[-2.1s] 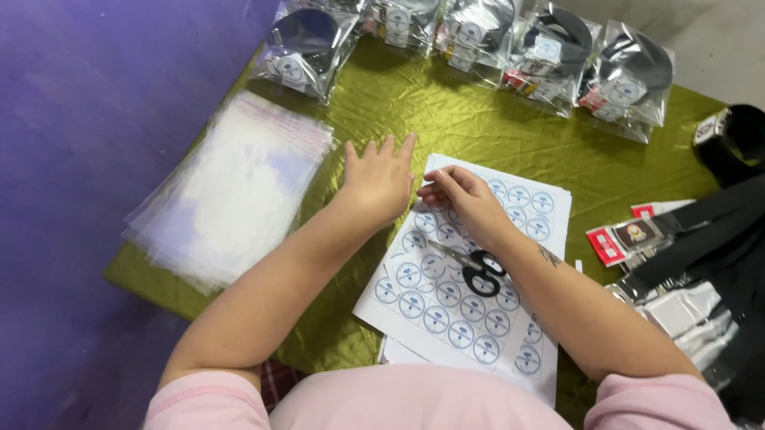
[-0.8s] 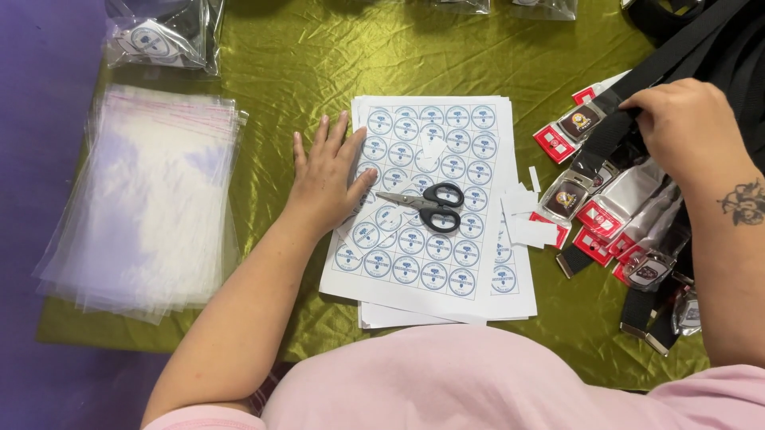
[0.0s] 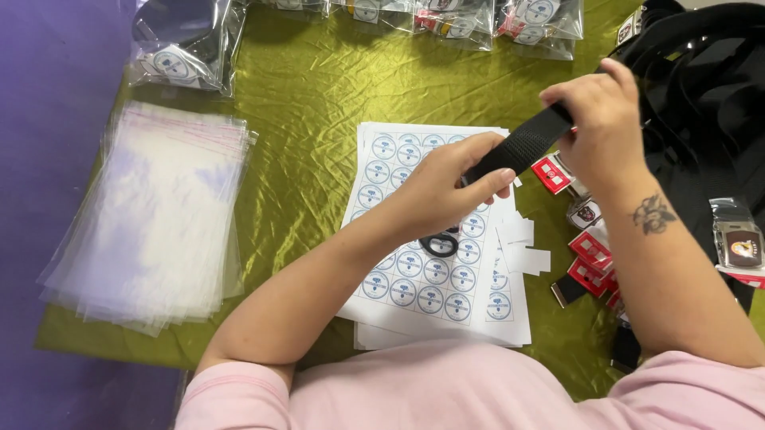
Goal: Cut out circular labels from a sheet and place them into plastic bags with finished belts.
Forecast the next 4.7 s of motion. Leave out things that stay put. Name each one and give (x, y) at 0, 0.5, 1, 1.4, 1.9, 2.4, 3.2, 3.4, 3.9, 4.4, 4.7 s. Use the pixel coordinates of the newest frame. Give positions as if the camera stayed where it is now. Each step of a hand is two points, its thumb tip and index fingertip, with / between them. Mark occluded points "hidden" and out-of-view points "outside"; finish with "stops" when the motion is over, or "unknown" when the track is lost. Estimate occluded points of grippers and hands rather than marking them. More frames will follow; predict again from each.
black webbing belt with metal buckle and red tag: (532, 137) (457, 48) (387, 213) (305, 204) (315, 197) (321, 74) (273, 45) (312, 39) (375, 161) (384, 164) (379, 166)
left hand: (506, 174)/(518, 159) (249, 145)/(235, 101) outside/(8, 278) outside/(10, 223) (71, 238)/(100, 184) (319, 99)/(344, 46) (258, 127)/(233, 8) (315, 187)/(281, 45) (305, 235)/(319, 132) (244, 174)/(286, 132) (233, 170)/(282, 145)

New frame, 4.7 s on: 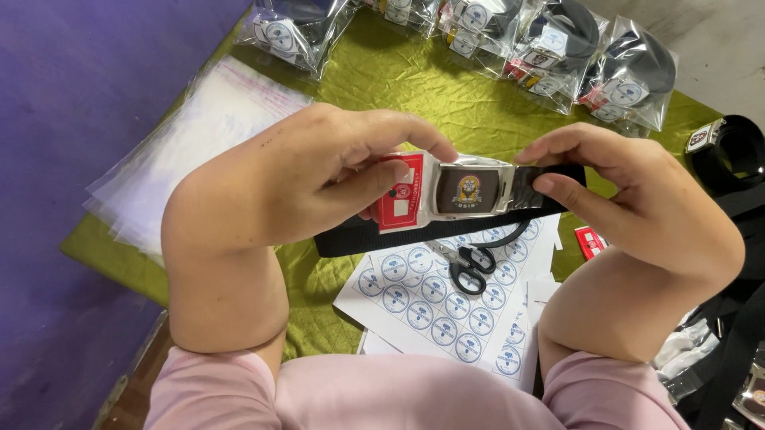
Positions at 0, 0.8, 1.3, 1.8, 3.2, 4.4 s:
black webbing belt with metal buckle and red tag: (508, 201) (452, 270) (463, 274) (463, 286) (470, 226) (478, 197)
left hand: (399, 166)/(447, 158) (442, 214)/(449, 177) (425, 195)/(457, 157) (422, 182)/(463, 158) (459, 203)/(488, 147) (423, 197)/(418, 185)
right hand: (546, 184)/(528, 159) (529, 190)/(521, 198) (539, 180)/(520, 190) (535, 180)/(518, 203) (518, 210)/(498, 144) (522, 193)/(521, 201)

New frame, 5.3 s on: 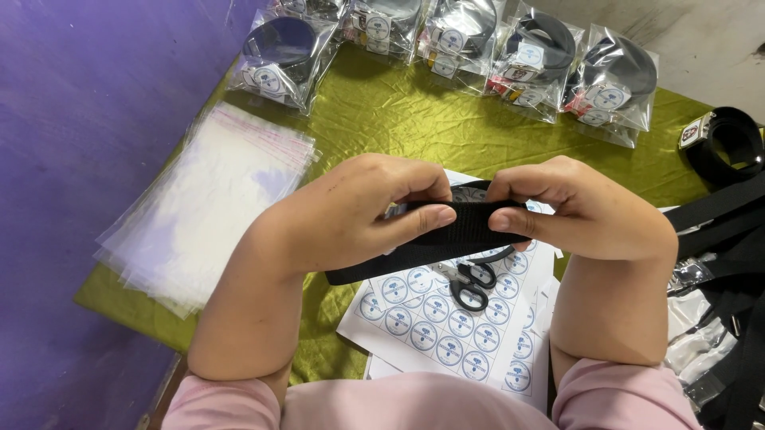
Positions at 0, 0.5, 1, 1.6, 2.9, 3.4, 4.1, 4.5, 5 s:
black webbing belt with metal buckle and red tag: (469, 227) (464, 212) (467, 219) (461, 253) (458, 224) (456, 218) (478, 235) (491, 229) (492, 215)
left hand: (451, 219)/(435, 218) (404, 203)/(382, 209) (411, 211)/(399, 216) (469, 242)/(452, 240) (402, 216)/(383, 221) (378, 207)/(365, 214) (457, 225)/(435, 234) (442, 215)/(424, 223) (422, 203)/(409, 213)
right hand: (494, 222)/(496, 229) (536, 204)/(541, 220) (534, 209)/(541, 224) (486, 247)/(489, 250) (517, 223)/(525, 231) (540, 215)/(552, 226) (484, 249)/(490, 221) (521, 179)/(527, 195) (565, 150)/(549, 175)

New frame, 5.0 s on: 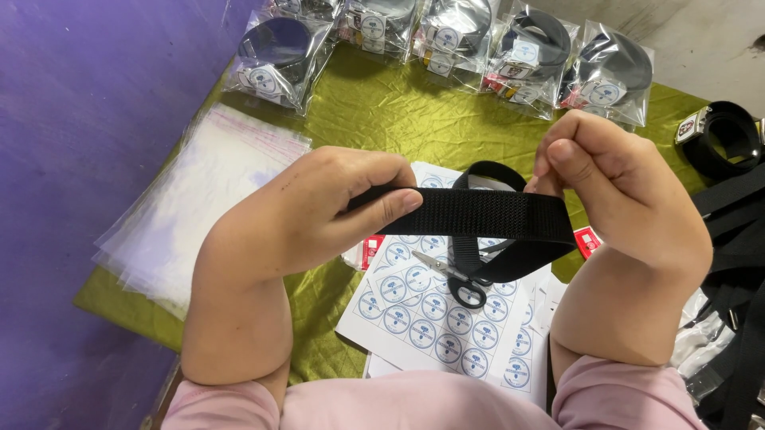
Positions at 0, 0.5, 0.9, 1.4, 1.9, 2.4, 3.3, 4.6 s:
black webbing belt with metal buckle and red tag: (484, 213) (471, 200) (469, 237) (453, 227) (452, 223) (451, 221) (444, 220) (445, 216)
left hand: (413, 202)/(402, 211) (407, 194)/(399, 204) (454, 215)/(434, 221) (425, 216)/(405, 221) (402, 216)/(374, 220) (386, 219)/(367, 225) (383, 221)/(388, 212) (378, 220)/(371, 205)
right hand: (556, 146)/(541, 172) (535, 169)/(515, 165) (476, 207)/(461, 183) (477, 227)/(494, 228) (511, 224)/(520, 229) (522, 221)/(527, 225) (517, 222)/(508, 214) (521, 219)/(513, 206)

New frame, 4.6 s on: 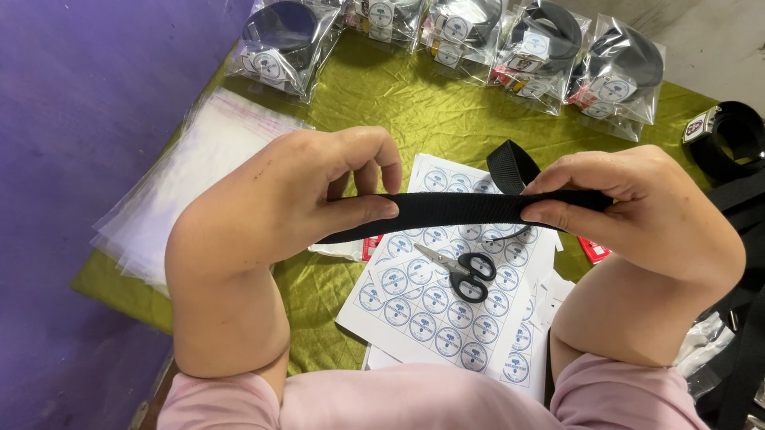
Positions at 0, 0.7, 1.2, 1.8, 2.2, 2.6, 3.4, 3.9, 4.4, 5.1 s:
black webbing belt with metal buckle and red tag: (458, 209) (467, 193) (473, 193) (473, 197) (474, 210) (477, 201) (471, 191) (494, 206) (487, 204) (470, 214)
left hand: (391, 211)/(384, 195) (417, 250)/(435, 164) (415, 220)/(430, 171) (414, 214)/(424, 175) (468, 222)/(469, 202) (417, 204)/(408, 204) (410, 197)/(396, 194) (481, 200)/(480, 186) (483, 233)/(489, 201) (383, 208)/(375, 220)
right hand: (535, 215)/(527, 202) (542, 194)/(535, 167) (542, 191)/(524, 168) (533, 193)/(516, 176) (491, 209)/(481, 196) (538, 202)/(546, 201) (535, 201)/(538, 193) (526, 208)/(529, 209) (506, 199)/(532, 214) (562, 229)/(570, 225)

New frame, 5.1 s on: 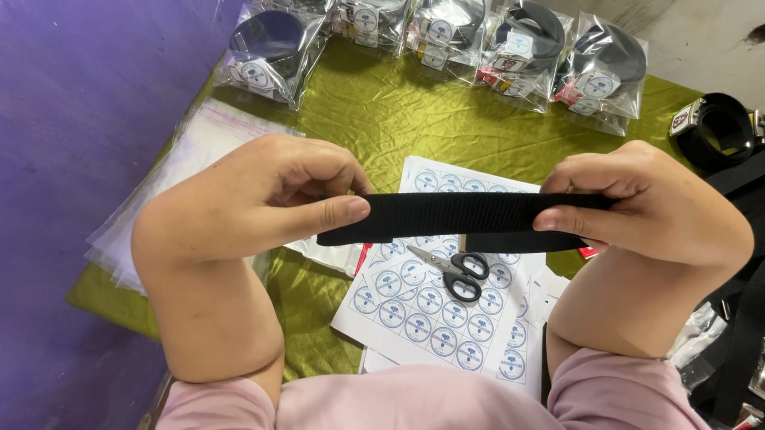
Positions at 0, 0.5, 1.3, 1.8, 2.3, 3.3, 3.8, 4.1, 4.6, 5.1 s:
black webbing belt with metal buckle and red tag: (452, 213) (464, 217) (474, 224) (473, 222) (451, 210) (459, 233) (433, 230) (463, 246) (477, 244) (457, 189)
left hand: (363, 210)/(358, 222) (411, 221)/(412, 202) (476, 231)/(467, 231) (469, 227)/(439, 225) (397, 206)/(371, 209) (454, 226)/(457, 214) (484, 249)/(448, 233) (498, 258)/(452, 211) (478, 256)/(497, 154) (428, 190)/(420, 192)
right hand: (544, 224)/(553, 220) (528, 228)/(535, 225) (488, 246)/(488, 236) (482, 242)/(491, 236) (513, 225)/(524, 225) (510, 225)/(513, 224) (493, 195)/(497, 200) (493, 191)/(496, 199) (507, 171)/(519, 179) (491, 207)/(518, 210)

